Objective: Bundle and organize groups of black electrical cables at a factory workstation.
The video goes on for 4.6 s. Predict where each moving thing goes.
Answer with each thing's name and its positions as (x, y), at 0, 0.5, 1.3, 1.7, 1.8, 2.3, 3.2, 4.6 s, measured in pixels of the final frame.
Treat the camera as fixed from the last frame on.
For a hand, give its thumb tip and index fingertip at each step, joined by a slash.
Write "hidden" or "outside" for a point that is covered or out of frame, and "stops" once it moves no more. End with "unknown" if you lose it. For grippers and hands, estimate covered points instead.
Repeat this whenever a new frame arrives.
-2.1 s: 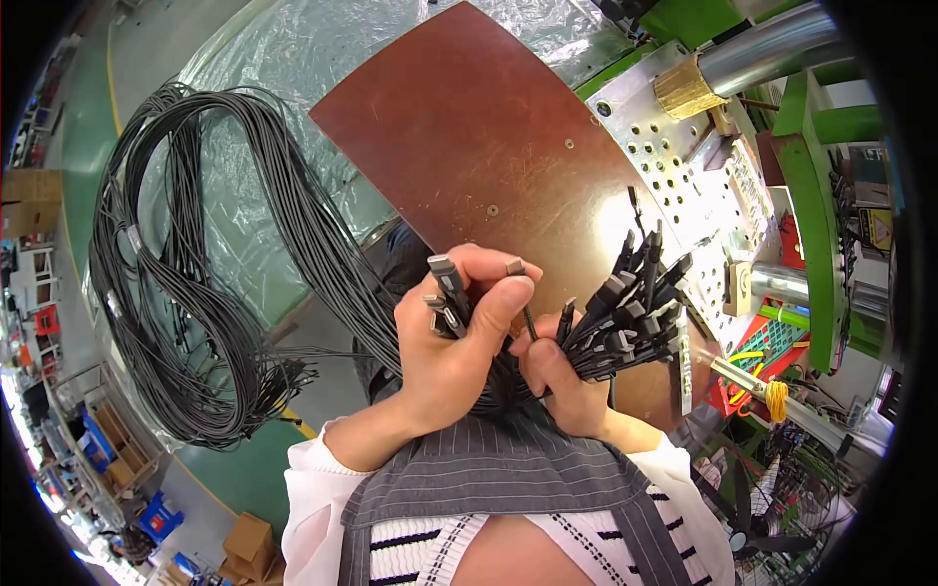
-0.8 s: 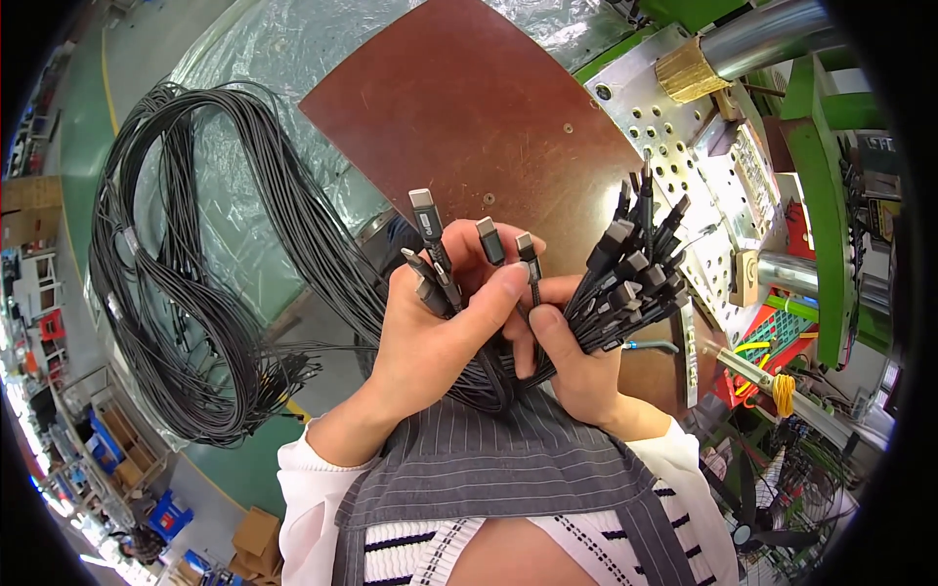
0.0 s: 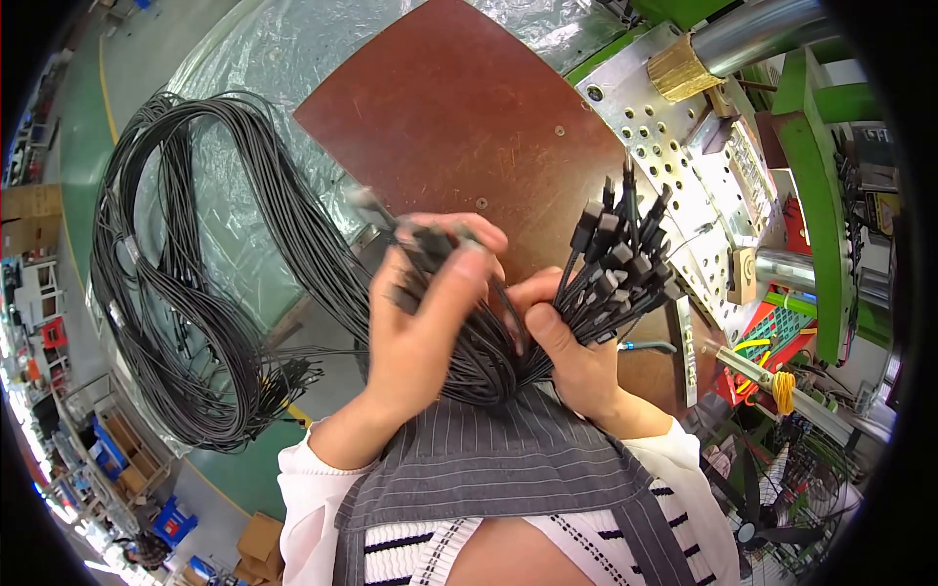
bundle of black USB cables: (608, 286) (615, 274) (615, 295) (585, 299) (583, 302) (612, 287) (611, 303) (604, 301)
smaller bunch of black USB cables: (419, 264) (429, 256) (443, 269) (458, 265) (461, 264) (439, 254) (465, 265) (437, 265)
left hand: (464, 247)/(476, 234) (519, 249)/(519, 243) (528, 262)/(526, 243) (535, 262)/(543, 240) (535, 262)/(541, 235) (515, 248)/(503, 250) (536, 263)/(534, 230) (519, 257)/(509, 241)
right hand: (537, 306)/(515, 296) (544, 297)/(525, 300) (539, 328)/(527, 323) (519, 342)/(510, 347) (519, 342)/(508, 349) (551, 303)/(526, 292) (547, 321)/(517, 312) (534, 333)/(538, 315)

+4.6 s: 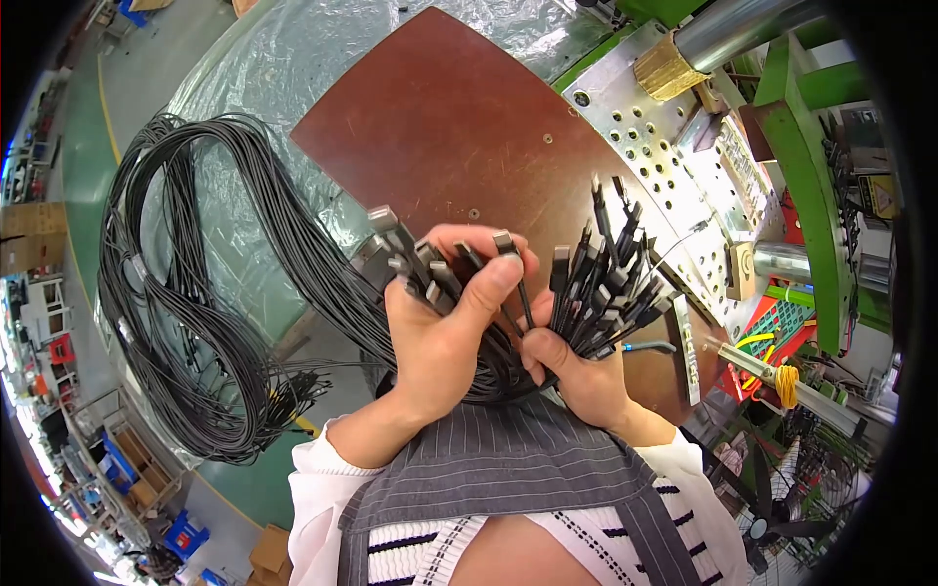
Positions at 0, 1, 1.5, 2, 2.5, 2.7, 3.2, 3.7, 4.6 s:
bundle of black USB cables: (598, 305) (590, 299) (599, 315) (589, 301) (602, 296) (587, 330) (591, 304) (602, 302) (614, 315)
smaller bunch of black USB cables: (428, 275) (476, 277) (448, 290) (473, 282) (433, 279) (427, 301) (468, 287) (459, 275) (492, 274)
left hand: (507, 265)/(498, 250) (554, 299)/(551, 266) (535, 285)/(515, 275) (547, 282)/(545, 248) (512, 266)/(513, 256) (501, 277)/(505, 260) (538, 292)/(532, 254) (535, 281)/(527, 273) (549, 302)/(549, 288)
right hand: (529, 339)/(532, 321) (525, 330)/(517, 323) (534, 330)/(523, 329) (524, 329)/(514, 306) (527, 320)/(529, 316) (521, 341)/(521, 345) (525, 327)/(519, 325) (533, 324)/(527, 318) (547, 331)/(532, 339)

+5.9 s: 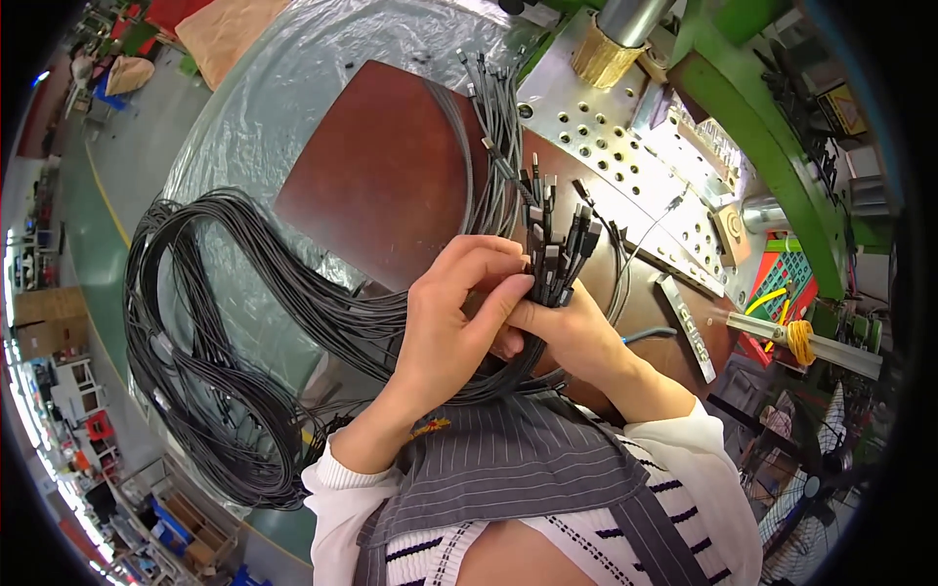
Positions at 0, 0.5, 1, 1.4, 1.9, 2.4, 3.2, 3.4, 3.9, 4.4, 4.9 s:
bundle of black USB cables: (554, 267) (576, 278) (569, 293) (579, 277) (595, 260) (598, 287) (583, 270) (584, 275) (602, 268) (593, 295) (607, 299)
single black USB cable: hidden (491, 279) (480, 268) (448, 150) hidden hidden hidden hidden hidden hidden hidden
single black USB cable: hidden hidden hidden hidden hidden hidden hidden hidden (494, 223) (491, 270) (526, 271)
left hand: (514, 279)/(516, 268) (486, 287)/(497, 273) (472, 269)/(485, 272) (436, 129)/(421, 110) (502, 247)/(514, 242) (515, 279)/(525, 270) (531, 223)/(532, 212) (541, 245)/(554, 260) (520, 265)/(533, 258) (469, 250)/(475, 230) (407, 241)/(405, 206)
right hand: (501, 301)/(492, 300) (511, 298)/(499, 301) (505, 308)/(498, 300) (536, 303)/(506, 324) (541, 272)/(519, 272) (535, 304)/(524, 303) (535, 282)/(521, 308) (532, 288)/(525, 322) (547, 275)/(528, 279) (526, 308)/(523, 309) (540, 318)/(533, 320)

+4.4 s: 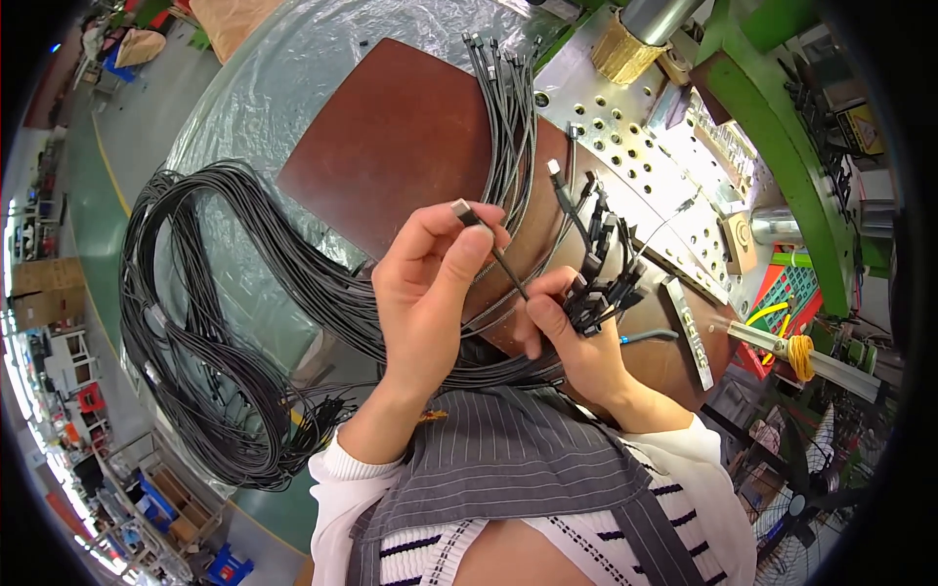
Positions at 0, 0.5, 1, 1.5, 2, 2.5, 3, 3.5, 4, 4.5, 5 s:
bundle of black USB cables: (601, 290) (615, 296) (600, 303) (583, 284) (583, 306) (608, 279) (588, 301) (587, 301) (603, 288) (611, 264) (597, 271)
single black USB cable: (498, 256) (533, 261) (515, 270) hidden hidden hidden hidden hidden hidden hidden hidden
single black USB cable: hidden hidden hidden (530, 180) (511, 209) (528, 236) (514, 257) (522, 263) (498, 256) (445, 213) (494, 226)
left hand: (478, 233)/(485, 213) (413, 219)/(414, 182) (504, 248)/(521, 264) (535, 182)/(538, 190) (512, 203)/(545, 209) (514, 232)/(539, 224) (517, 253)/(520, 256) (508, 235)/(504, 233) (440, 215)/(469, 200) (354, 165)/(343, 151) (479, 230)/(460, 188)
right hand: (532, 299)/(528, 299) (545, 310)/(537, 312) (537, 306)/(530, 304) (527, 288)/(514, 288) (532, 315)/(521, 304) (573, 275)/(539, 284) (561, 314)/(514, 336) (565, 315)/(522, 337) (555, 283)/(542, 239) (569, 264)/(537, 276) (538, 277)/(522, 272)

